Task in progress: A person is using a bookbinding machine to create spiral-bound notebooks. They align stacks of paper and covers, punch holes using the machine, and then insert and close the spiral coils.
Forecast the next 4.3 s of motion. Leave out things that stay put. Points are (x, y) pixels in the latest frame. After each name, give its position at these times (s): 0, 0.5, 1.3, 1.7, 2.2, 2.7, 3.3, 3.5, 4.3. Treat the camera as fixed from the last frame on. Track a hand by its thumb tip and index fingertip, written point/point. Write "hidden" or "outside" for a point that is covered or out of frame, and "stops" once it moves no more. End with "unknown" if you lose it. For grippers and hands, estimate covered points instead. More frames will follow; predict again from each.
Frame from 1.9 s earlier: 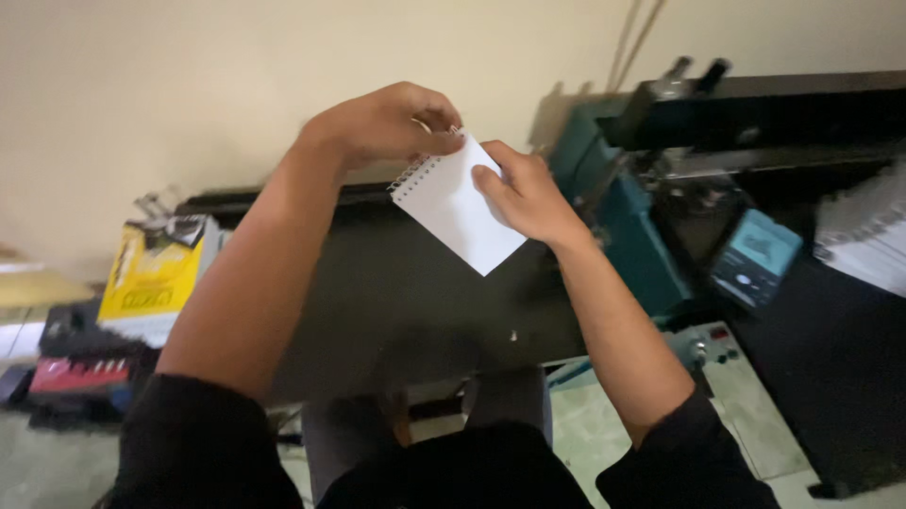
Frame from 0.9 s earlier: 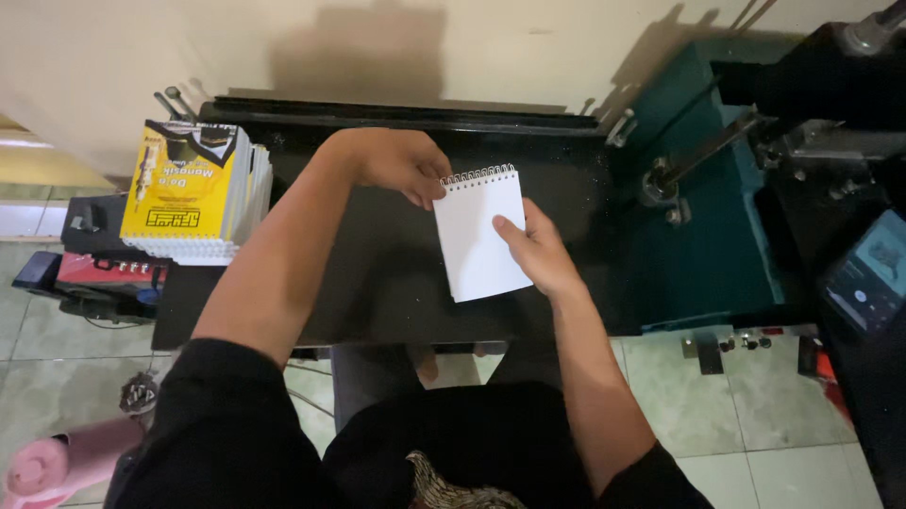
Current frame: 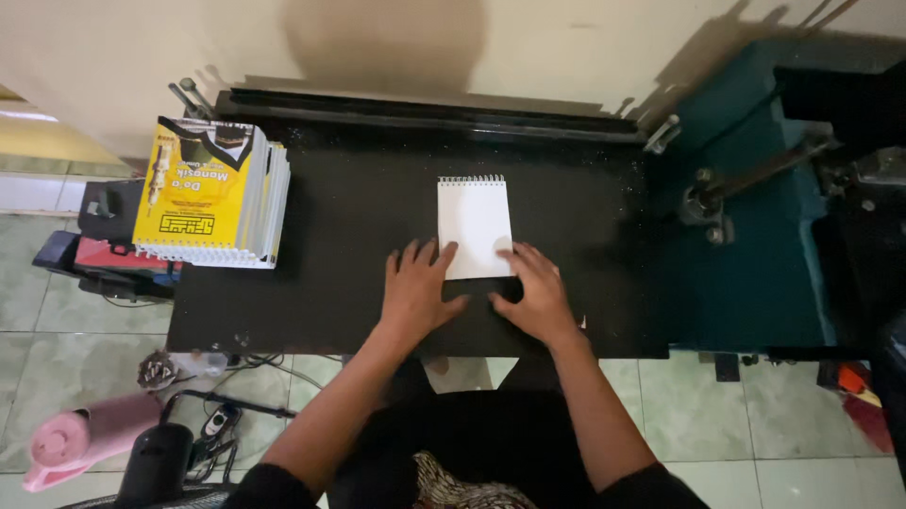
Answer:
spiral notebook with yellow cover: (474, 228) (474, 194) (471, 180) (470, 183) (471, 185) (496, 207) (558, 203) (565, 205) (599, 234)
left hand: (462, 309)/(452, 252) (455, 251)/(450, 219) (456, 234)/(451, 196) (459, 236)/(453, 198) (463, 239)/(441, 178) (490, 286)/(492, 205) (487, 260)/(529, 230) (495, 263)/(521, 246) (609, 208)/(634, 169)
right hand: (495, 308)/(501, 261) (487, 254)/(497, 223) (484, 239)/(492, 202) (483, 239)/(490, 205) (480, 244)/(503, 193) (511, 222)/(519, 204) (538, 236)/(555, 188) (545, 242)/(565, 187) (583, 288)/(556, 210)

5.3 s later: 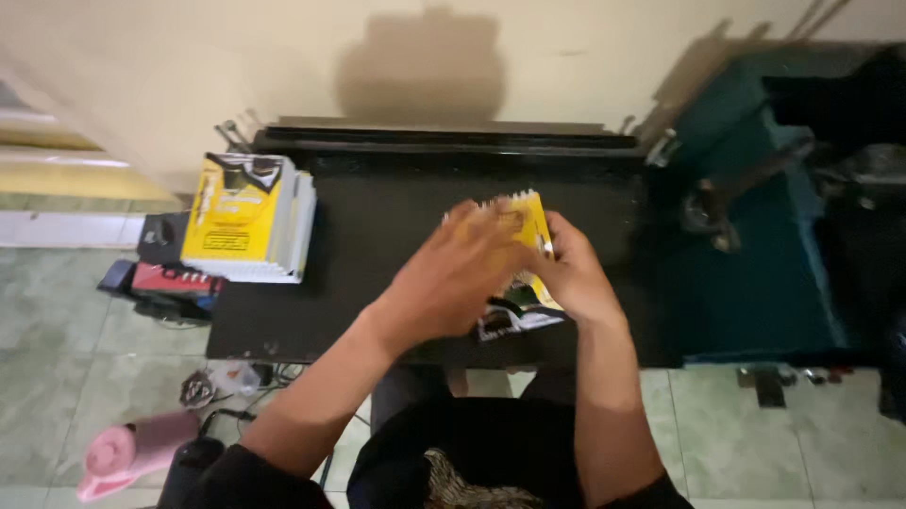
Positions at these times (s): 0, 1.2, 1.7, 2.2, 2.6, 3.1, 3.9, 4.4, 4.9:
spiral notebook with yellow cover: (515, 264) (246, 159) (255, 166) hidden hidden hidden hidden hidden (223, 212)
spiral notebook with yellow cover: hidden hidden hidden outside outside outside hidden outside (533, 263)
left hand: (483, 296)/(529, 261) (291, 204)/(211, 171) (306, 189)/(233, 164) (509, 159)/(502, 95) outside outside unknown
right hand: (516, 257)/(519, 228) (572, 248)/(515, 253) (546, 249)/(515, 255) (625, 175)/(628, 147) outside outside unknown

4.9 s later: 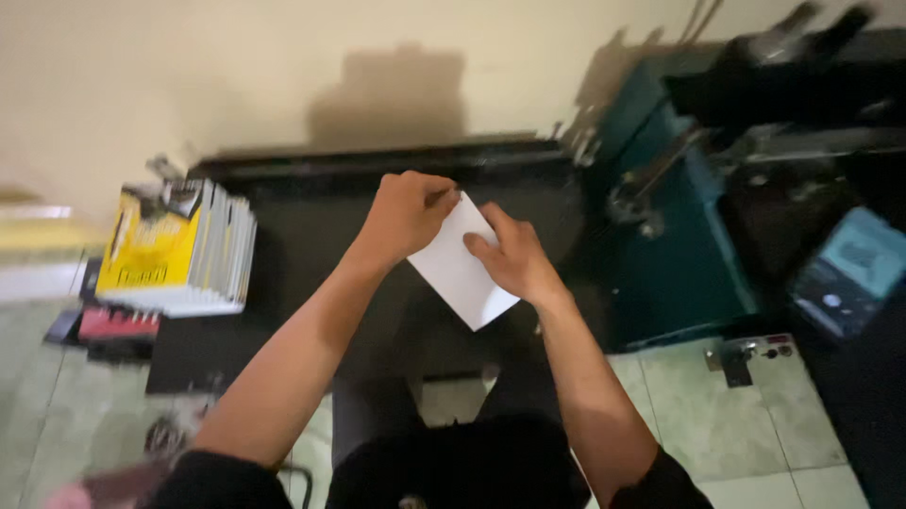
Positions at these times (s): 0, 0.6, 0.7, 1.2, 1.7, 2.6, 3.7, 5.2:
spiral notebook with yellow cover: (464, 262) (439, 276) (441, 283) (425, 312) (426, 316) (427, 318) (415, 219) (414, 210)
left hand: (456, 204)/(457, 203) (413, 246)/(412, 245) (416, 249)/(416, 250) (428, 265)/(434, 256) (432, 267)/(437, 263) (408, 304)/(409, 290) (416, 276)/(406, 240) (414, 260)/(402, 228)
right hand: (469, 251)/(477, 239) (445, 258)/(452, 252) (450, 268)/(454, 256) (443, 298)/(441, 291) (442, 300)/(437, 294) (447, 303)/(442, 296) (439, 277)/(440, 238) (436, 261)/(444, 227)

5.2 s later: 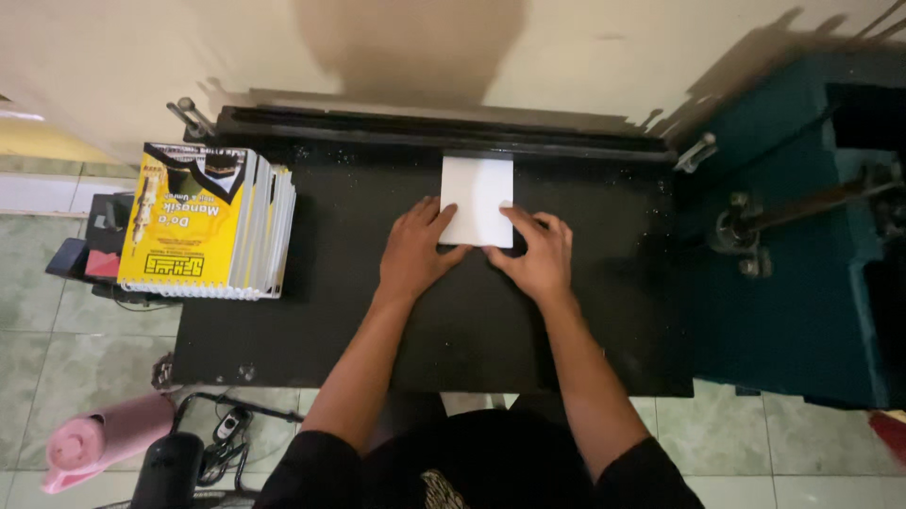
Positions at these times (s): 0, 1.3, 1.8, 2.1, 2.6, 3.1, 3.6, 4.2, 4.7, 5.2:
spiral notebook with yellow cover: (477, 199) (541, 258) (595, 227) (613, 263) (608, 305) (499, 290) (483, 288) (483, 373) (472, 381) (425, 315)
left hand: (468, 255)/(458, 216) (509, 334)/(555, 275) (514, 263)/(557, 220) (540, 275)/(564, 235) (583, 248)/(602, 204) (490, 268)/(486, 259) (491, 277)/(474, 264) (450, 416)/(514, 345) (440, 443)/(494, 355) (446, 370)/(414, 326)
right hand: (490, 258)/(504, 219) (533, 253)/(544, 216) (574, 222)/(579, 184) (580, 251)/(573, 209) (595, 327)/(559, 249) (541, 305)/(577, 250) (496, 315)/(502, 287) (518, 364)/(504, 339) (513, 344)/(502, 329) (480, 336)/(494, 314)

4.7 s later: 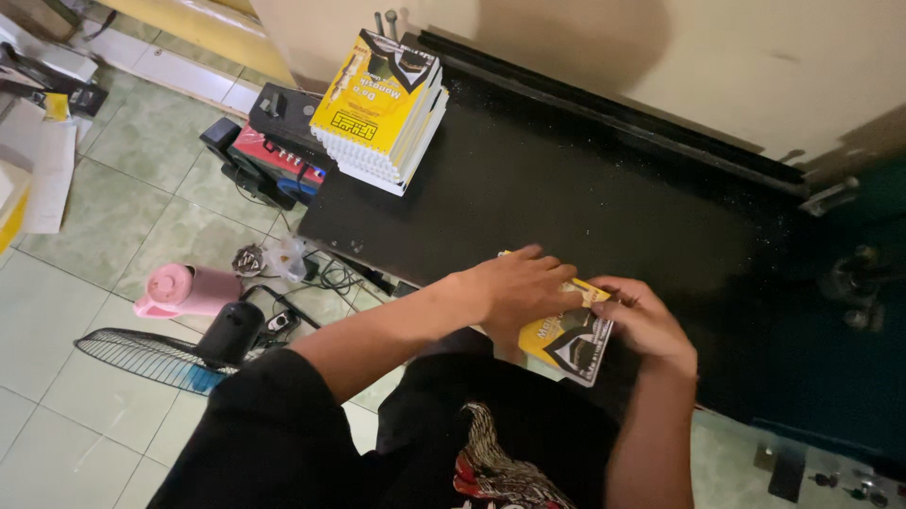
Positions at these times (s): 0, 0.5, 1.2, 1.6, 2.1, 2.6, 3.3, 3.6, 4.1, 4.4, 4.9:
spiral notebook with yellow cover: (559, 320) (555, 232) (425, 66) (387, 76) (400, 65) (380, 82) stops
spiral notebook with white pages: hidden hidden hidden hidden hidden hidden hidden hidden outside (796, 234) (619, 222)
left hand: (508, 365)/(584, 306) (552, 289)/(524, 254) (440, 134)/(389, 61) (411, 117)/(351, 66) (432, 118)/(362, 47) (628, 169)/(618, 126) outside unknown
right hand: (594, 315)/(586, 299) (573, 290)/(593, 274) (591, 300)/(608, 293) (583, 297)/(587, 297) (587, 299)/(589, 306) (720, 268)/(730, 252) outside unknown

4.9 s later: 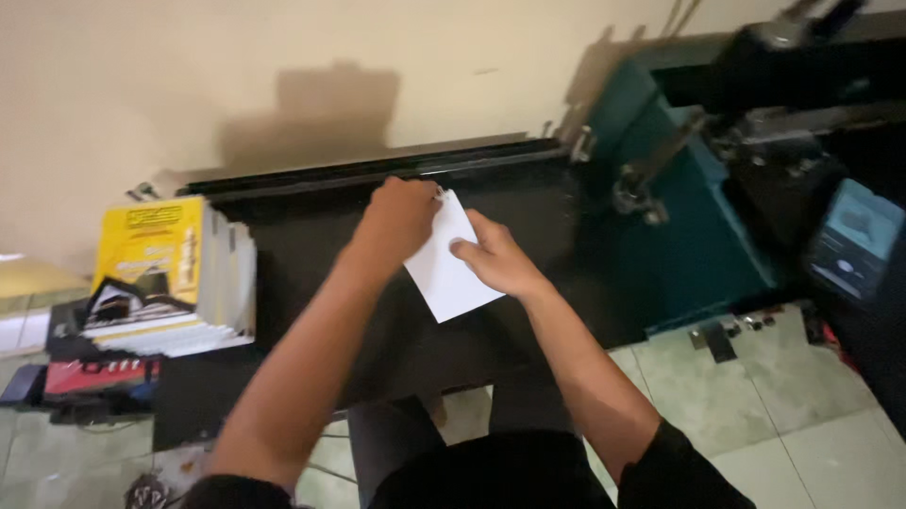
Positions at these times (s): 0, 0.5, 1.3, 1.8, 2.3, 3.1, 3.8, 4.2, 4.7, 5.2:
spiral notebook with white pages: (450, 257) (422, 294) (441, 328) (444, 329) (435, 265) (427, 234) stops
left hand: (429, 210)/(430, 212) (420, 244)/(429, 235) (430, 291)/(428, 280) (412, 321)/(420, 301) (412, 271)/(379, 235) (429, 285)/(419, 254) (426, 272)/(412, 239) (427, 273)/(409, 239) (428, 273)/(397, 229) (426, 286)/(399, 242)
right hand: (457, 258)/(454, 246) (439, 286)/(435, 279) (454, 310)/(449, 302) (456, 309)/(450, 304) (460, 277)/(465, 254) (448, 283)/(446, 253) (449, 267)/(450, 243) (448, 269)/(463, 235) (450, 270)/(468, 238) (455, 289)/(474, 240)

